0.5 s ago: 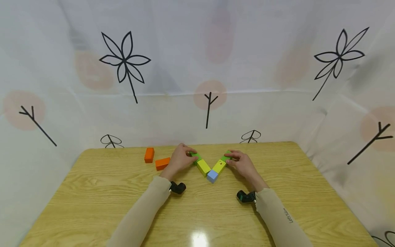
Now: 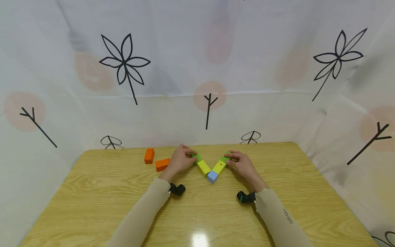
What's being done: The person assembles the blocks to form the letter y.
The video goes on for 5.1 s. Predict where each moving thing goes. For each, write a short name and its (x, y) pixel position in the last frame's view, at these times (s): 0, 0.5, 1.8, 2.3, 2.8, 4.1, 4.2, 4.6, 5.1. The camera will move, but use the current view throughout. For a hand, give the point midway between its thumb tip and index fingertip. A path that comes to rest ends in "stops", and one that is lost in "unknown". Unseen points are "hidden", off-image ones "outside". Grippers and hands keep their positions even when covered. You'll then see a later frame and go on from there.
left hand: (203, 158) (203, 158) (198, 155) (192, 156) (184, 156) (169, 166) stops

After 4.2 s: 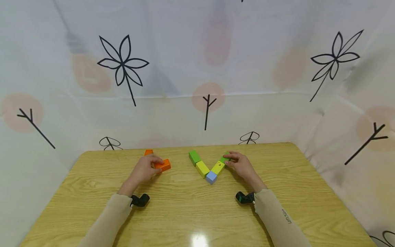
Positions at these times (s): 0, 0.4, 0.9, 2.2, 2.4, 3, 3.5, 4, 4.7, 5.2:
orange rectangular block: (163, 165) (163, 166) (164, 165) (180, 178) (185, 180) (194, 185) (200, 185) stops
left hand: (168, 168) (167, 168) (169, 168) (185, 181) (190, 184) (200, 189) (206, 190) (210, 190) stops

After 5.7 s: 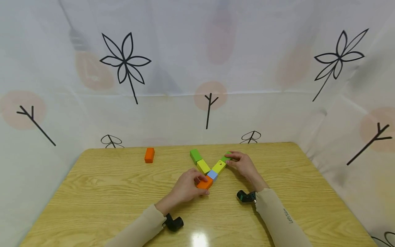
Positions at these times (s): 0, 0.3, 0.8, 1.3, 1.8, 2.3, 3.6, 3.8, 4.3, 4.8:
orange rectangular block: (149, 155) (149, 155) (149, 155) (149, 155) (149, 155) (149, 154) (150, 154) (151, 154) (152, 154) (157, 155)
left hand: (213, 189) (211, 186) (196, 175) (175, 163) (159, 156) (157, 156) (156, 157) (155, 157) (155, 156) (160, 157)

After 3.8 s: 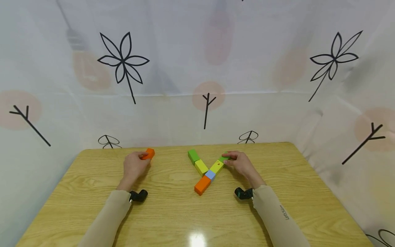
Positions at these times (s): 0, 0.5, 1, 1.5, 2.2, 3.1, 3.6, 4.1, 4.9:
orange rectangular block: (149, 154) (150, 154) (155, 155) (162, 162) (171, 176) (184, 194) (189, 197) stops
left hand: (153, 157) (153, 156) (158, 157) (164, 165) (173, 180) (187, 197) (192, 201) (196, 203) (196, 203)

